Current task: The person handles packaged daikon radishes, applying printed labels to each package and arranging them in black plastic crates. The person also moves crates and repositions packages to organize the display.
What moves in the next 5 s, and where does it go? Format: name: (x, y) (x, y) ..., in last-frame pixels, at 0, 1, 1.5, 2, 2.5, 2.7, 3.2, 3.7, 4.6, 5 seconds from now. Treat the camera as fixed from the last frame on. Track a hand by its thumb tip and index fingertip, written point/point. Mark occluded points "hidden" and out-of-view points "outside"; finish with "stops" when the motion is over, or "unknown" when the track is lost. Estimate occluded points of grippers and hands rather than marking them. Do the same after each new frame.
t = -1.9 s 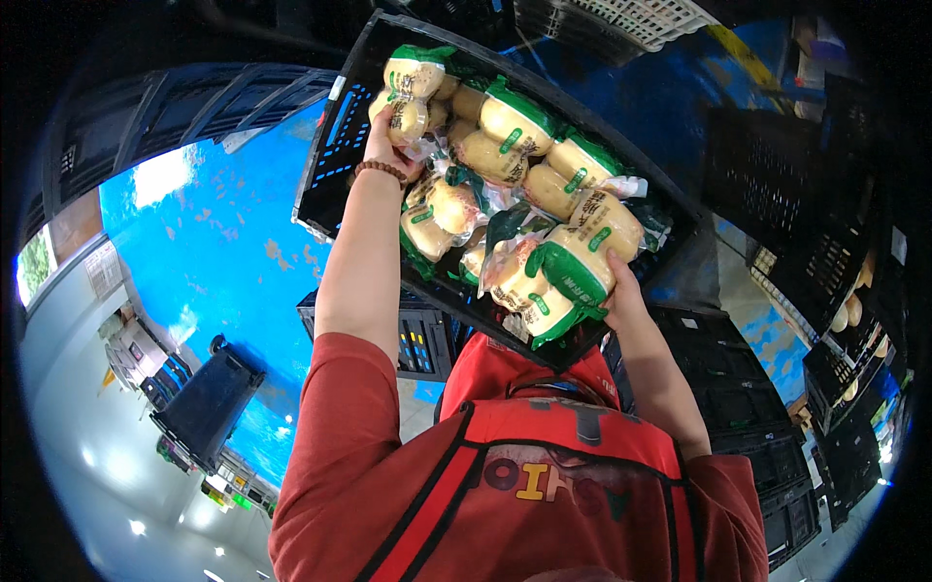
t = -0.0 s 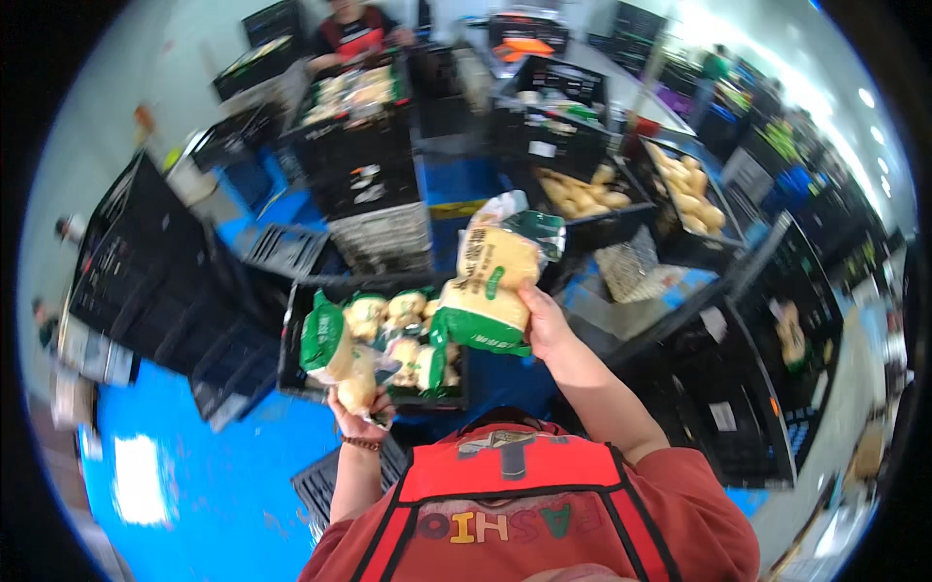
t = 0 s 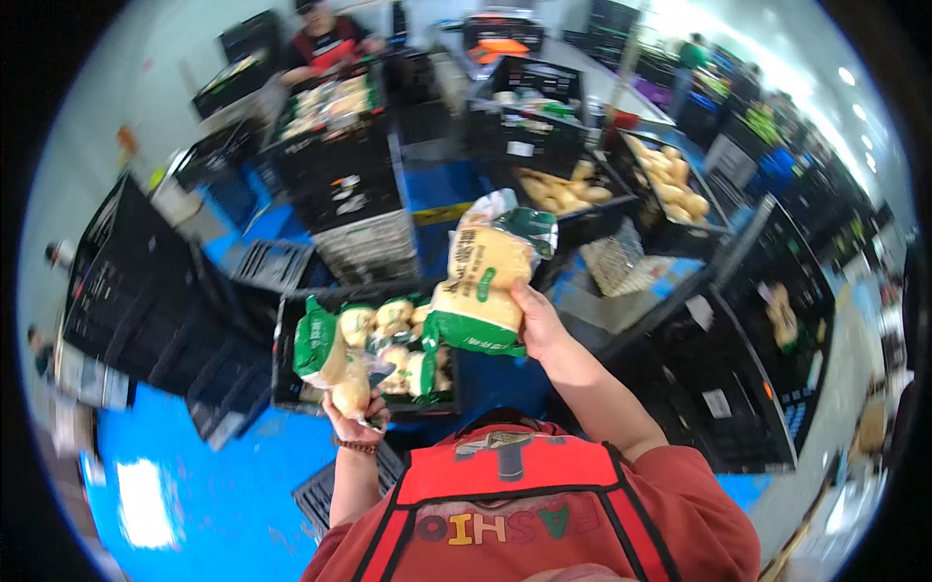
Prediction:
green-trimmed bag of pale vegetables: (485, 279) (783, 317) (773, 335) stops
green-trimmed bag of pale vegetables: (333, 361) (468, 278) (566, 209) (779, 287) (760, 334) (758, 347) (771, 342) stops
green-trimmed bag of pale vegetables: (408, 371) (408, 371) (408, 371) (408, 371) (408, 371) (408, 371) (408, 371) (408, 371) (419, 380) (423, 387)
left hand: (326, 388)/(362, 382) (462, 283)/(499, 293) (591, 221)/(589, 210) (775, 300)/(765, 252) (745, 256)/(735, 207) (665, 234)/(652, 195) (436, 312)/(411, 303) (366, 396)/(349, 392) (404, 397)/(409, 410) (422, 389)/(424, 393)
right hand: (515, 283)/(495, 277) (783, 321)/(787, 319) (777, 334)/(778, 332) (787, 309)/(775, 273) (766, 355)/(768, 335) (766, 364)/(770, 352) (774, 318)/(782, 299) (466, 201)/(448, 177) (425, 339)/(432, 339) (410, 325)/(407, 324)

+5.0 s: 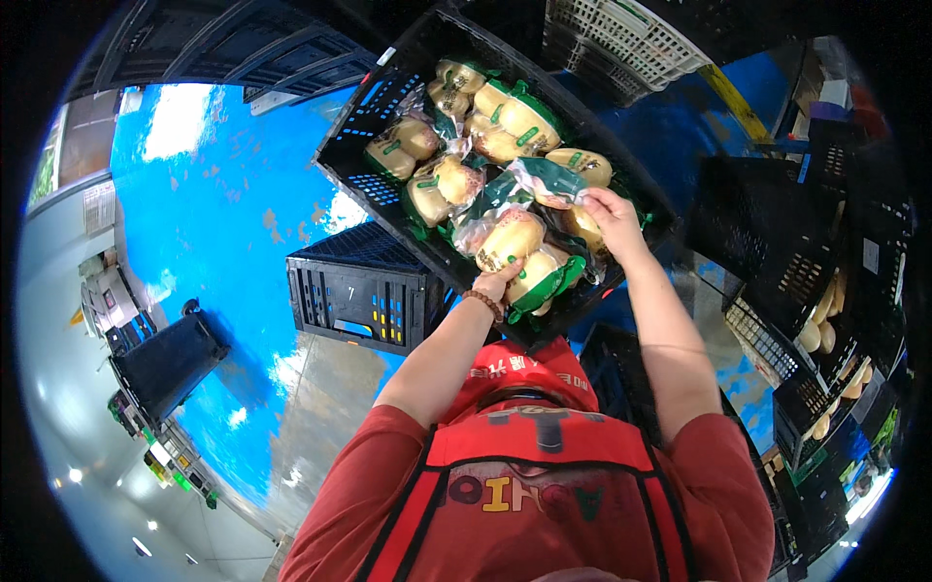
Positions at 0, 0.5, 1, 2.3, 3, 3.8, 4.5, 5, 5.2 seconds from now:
green-trimmed bag of pale vegetables: (571, 175) (559, 176) (561, 176) (656, 572) outside outside outside outside outside
green-trimmed bag of pale vegetables: (521, 259) (515, 254) (464, 297) outside outside outside stops
left hand: (519, 263)/(517, 259) (516, 262)/(509, 252) (449, 318)/(471, 291) outside outside outside outside stops
right hand: (581, 208)/(579, 195) (569, 195)/(549, 168) (578, 186)/(572, 164) outside/(663, 574) outside outside/(650, 578) outside outside/(628, 577) outside/(628, 576)

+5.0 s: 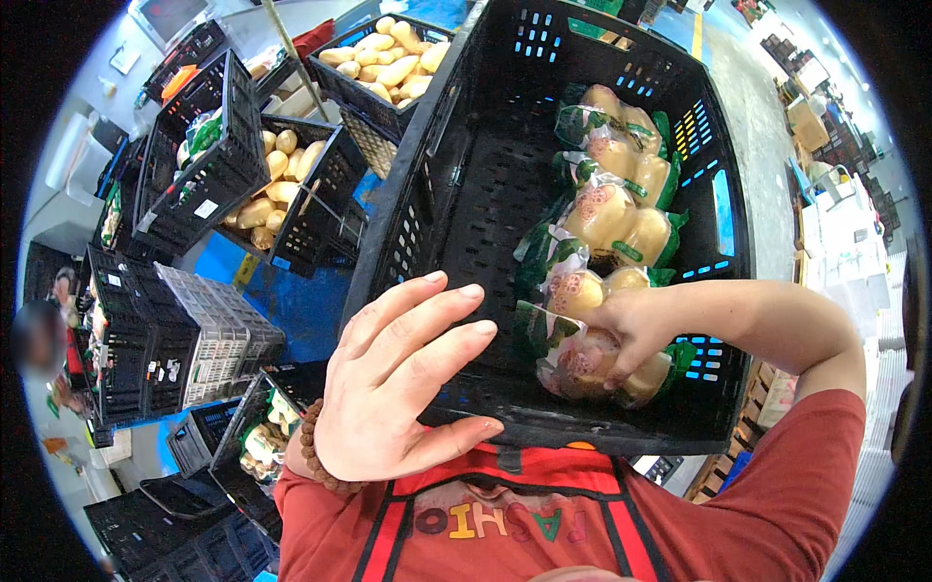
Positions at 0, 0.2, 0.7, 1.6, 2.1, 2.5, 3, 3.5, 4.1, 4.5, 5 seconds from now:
green-trimmed bag of pale vegetables: (317, 448) (317, 448) (317, 448) (317, 448) (317, 448) (317, 448) (317, 448) (317, 448) (317, 448) (330, 433) (329, 429)
left hand: (484, 417)/(486, 326) (490, 413)/(489, 323) (487, 404)/(481, 319) (488, 399)/(479, 314) (497, 392)/(489, 307) (488, 394)/(467, 360) (348, 452)/(331, 435) (322, 493)/(316, 488) (334, 474)/(335, 470) (340, 456)/(348, 458) (322, 433)/(320, 430)
right hand: (617, 388)/(584, 335) (615, 386)/(584, 334) (626, 316)/(612, 280) (591, 179)/(582, 143) (585, 176)/(575, 135) (556, 243)/(534, 213) (247, 297)/(231, 291) (280, 423)/(278, 412) (305, 423)/(307, 418) (296, 417)/(299, 413) (293, 413)/(293, 398)

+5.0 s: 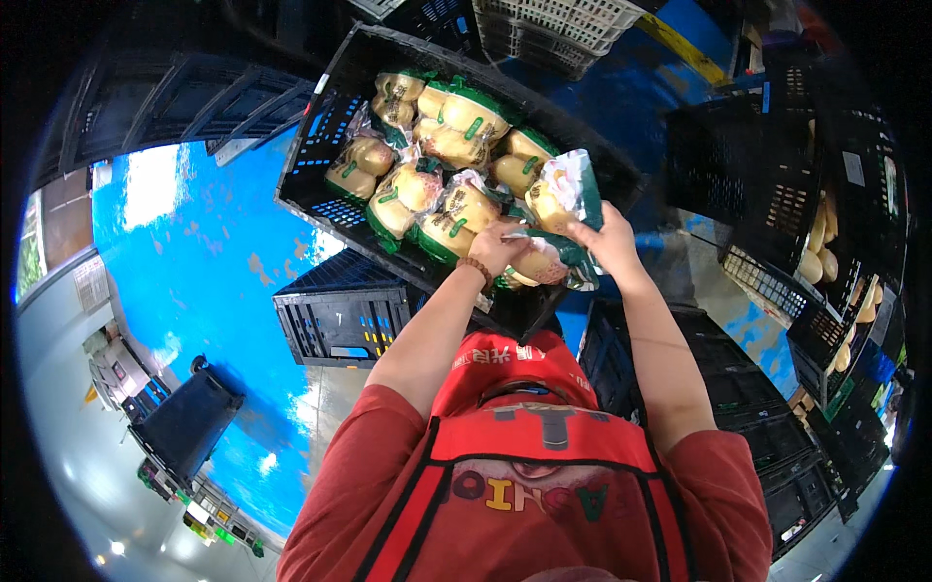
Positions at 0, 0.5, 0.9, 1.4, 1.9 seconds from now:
green-trimmed bag of pale vegetables: (562, 196) (599, 194) hidden hidden (782, 499)
green-trimmed bag of pale vegetables: (539, 262) (500, 306) (471, 267) (533, 288) (715, 438)
left hand: (526, 246)/(523, 231) (478, 298)/(485, 291) (448, 229)/(456, 225) (460, 204)/(496, 220) (765, 442)/(780, 403)
right hand: (571, 224)/(587, 213) (633, 205)/(627, 192) unknown

